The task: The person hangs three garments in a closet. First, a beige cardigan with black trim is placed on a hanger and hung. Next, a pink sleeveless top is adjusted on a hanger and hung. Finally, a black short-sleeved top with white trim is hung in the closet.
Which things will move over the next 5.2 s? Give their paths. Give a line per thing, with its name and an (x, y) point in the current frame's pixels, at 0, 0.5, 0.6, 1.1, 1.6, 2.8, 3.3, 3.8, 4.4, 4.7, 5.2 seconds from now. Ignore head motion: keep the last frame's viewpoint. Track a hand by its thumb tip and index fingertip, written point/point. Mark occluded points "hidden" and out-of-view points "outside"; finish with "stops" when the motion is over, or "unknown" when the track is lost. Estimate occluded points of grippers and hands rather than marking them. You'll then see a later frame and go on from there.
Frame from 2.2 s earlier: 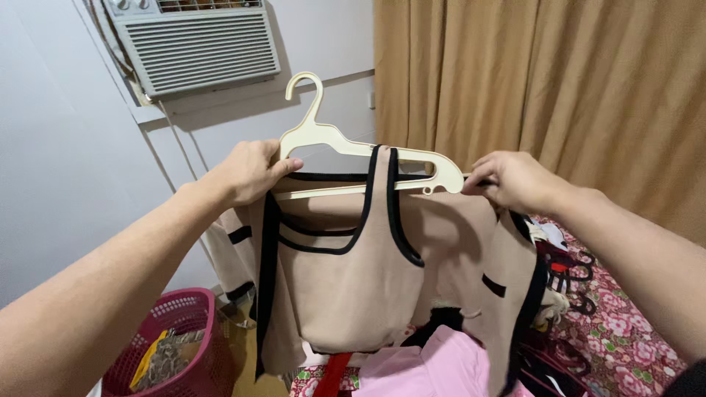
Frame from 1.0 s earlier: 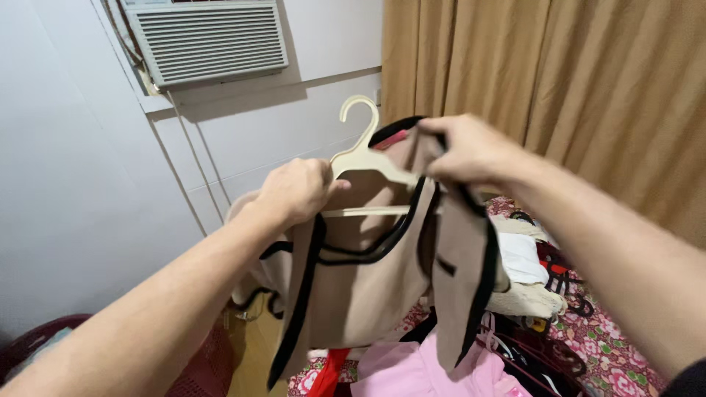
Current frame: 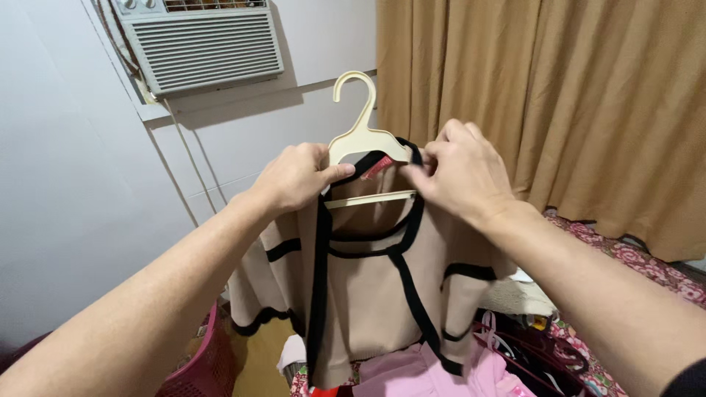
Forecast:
cream plastic hanger: (362, 139) (363, 147) (354, 144) (364, 141) (374, 148) (324, 116) (317, 110) (354, 120) (362, 123) (363, 127) (363, 143)
beige cardigan with black trim: (425, 259) (421, 263) (416, 254) (429, 255) (428, 248) (413, 228) (403, 220) (427, 247) (428, 245) (426, 251) (449, 266)
left hand: (352, 169)/(325, 178) (352, 173)/(329, 184) (343, 172)/(326, 175) (357, 168)/(342, 173) (357, 162)/(336, 182) (309, 132)/(294, 158) (303, 126)/(289, 153) (336, 137)/(321, 162) (344, 140)/(326, 166) (345, 142)/(329, 165) (345, 157)/(330, 171)
right hand: (405, 172)/(435, 174) (444, 126)/(438, 136) (458, 148)/(452, 153) (440, 169)/(468, 167) (464, 127)/(467, 137) (492, 230)/(491, 221) (482, 221)/(498, 191) (437, 156)/(446, 152) (444, 156)/(453, 146) (446, 137)/(443, 129) (451, 178)/(462, 177)

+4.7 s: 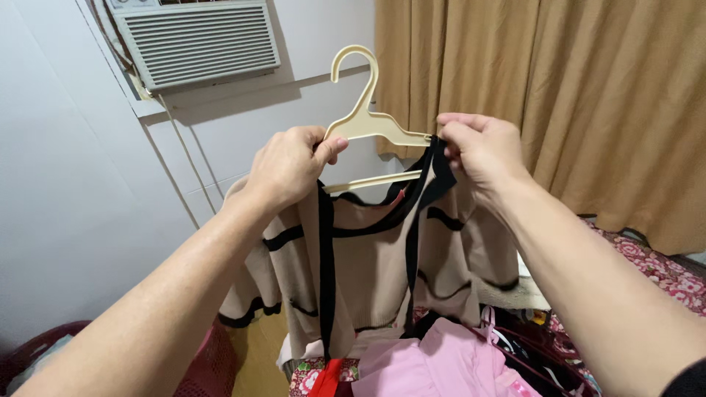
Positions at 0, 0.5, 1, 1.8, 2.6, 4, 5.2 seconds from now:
cream plastic hanger: (363, 122) (363, 138) (386, 146) (383, 140) (398, 129) (396, 127) (389, 110)
beige cardigan with black trim: (428, 248) (451, 264) (464, 256) (429, 261) (432, 261) (427, 264) (419, 252)
left hand: (344, 138)/(329, 162) (345, 153)/(329, 168) (365, 163)/(350, 181) (362, 153)/(345, 177) (333, 170)/(318, 160) (314, 201)/(311, 194) (316, 146)/(310, 133)
right hand: (448, 132)/(446, 123) (454, 174)/(465, 173) (458, 133)/(470, 134) (436, 166)/(443, 165) (432, 151)/(435, 152) (430, 150)/(433, 150) (425, 126)/(424, 135)

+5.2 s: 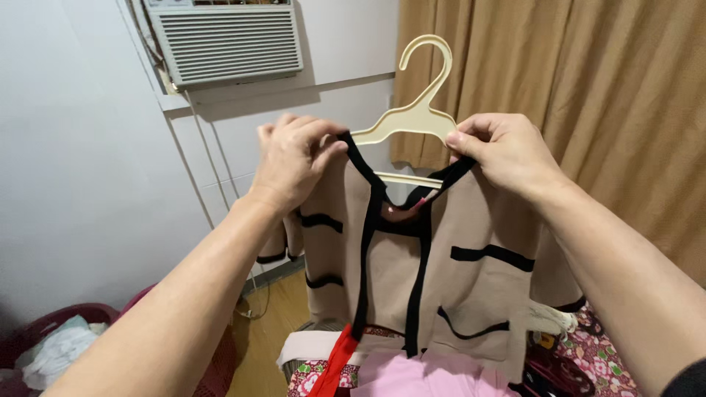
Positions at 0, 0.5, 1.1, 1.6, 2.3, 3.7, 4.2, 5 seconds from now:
cream plastic hanger: (417, 117) (401, 129) (289, 139) (126, 145) outside hidden hidden hidden
beige cardigan with black trim: (436, 259) (426, 259) (351, 258) (237, 272) (51, 329) outside outside hidden
left hand: (342, 146)/(338, 133) (362, 142)/(352, 139) (260, 160)/(261, 164) (95, 175)/(103, 177) outside unknown
right hand: (451, 135)/(449, 144) (431, 145)/(434, 148) (381, 143)/(383, 143) (254, 166)/(258, 162) (47, 207)/(87, 208) unknown

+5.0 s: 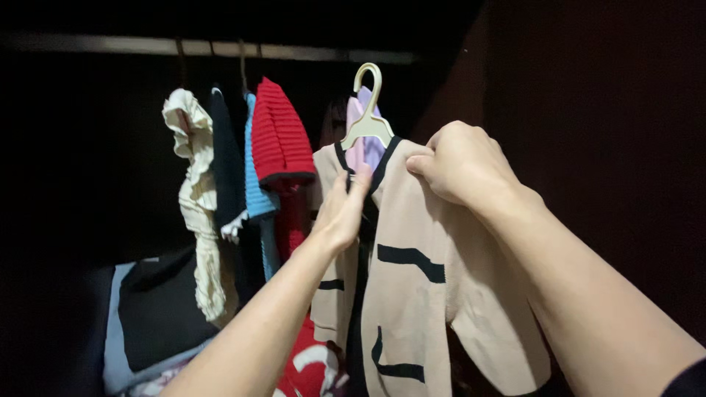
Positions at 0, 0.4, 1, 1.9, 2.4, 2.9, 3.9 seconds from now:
cream plastic hanger: (367, 125) (356, 99) (347, 75) (319, 54) (313, 53) (315, 54) hidden
beige cardigan with black trim: (397, 265) (385, 224) (376, 189) (355, 149) (349, 148) (351, 143) (344, 115)
left hand: (364, 172)/(342, 172) (364, 149)/(340, 137) (347, 113)/(323, 111) (336, 55)/(331, 63) (332, 53)/(320, 61) (342, 99)/(329, 91) (350, 154)/(354, 154)
right hand: (413, 166)/(429, 172) (390, 131)/(406, 137) (372, 106)/(392, 108) (342, 66)/(353, 67) (339, 57)/(338, 77) (348, 98)/(343, 111) (357, 152)/(358, 157)

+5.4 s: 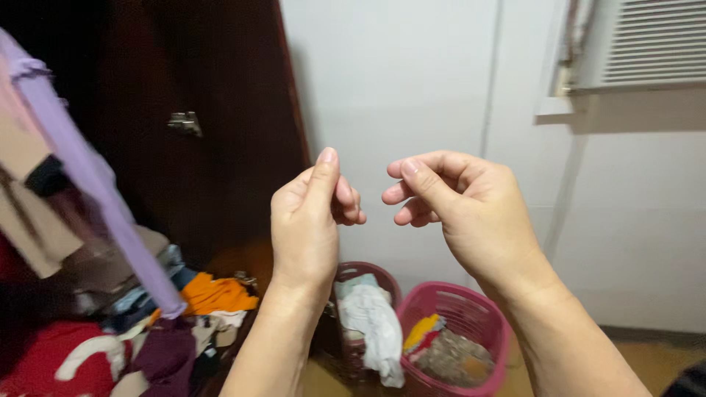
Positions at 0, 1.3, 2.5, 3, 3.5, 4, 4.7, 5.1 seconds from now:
left hand: (325, 151)/(343, 200) outside unknown

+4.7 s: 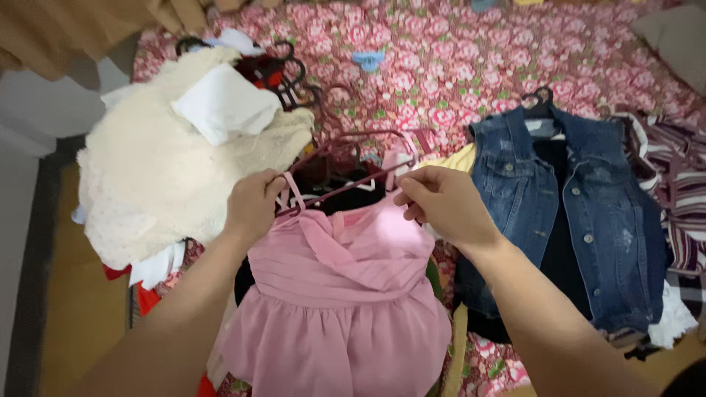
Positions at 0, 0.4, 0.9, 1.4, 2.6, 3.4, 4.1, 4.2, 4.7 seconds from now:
pink sleeveless top: (336, 292) (341, 298) (352, 248) (285, 150) (326, 161) (325, 188) (280, 196) (275, 192) (280, 196)
maroon plastic hanger: (344, 141) (356, 134) outside outside outside outside outside outside outside
left hand: (279, 181)/(281, 183) (256, 178)/(259, 177) outside/(18, 99) (149, 156)/outside outside outside unknown
right hand: (405, 183)/(398, 188) (406, 160)/(403, 153) outside outside outside outside outside outside outside

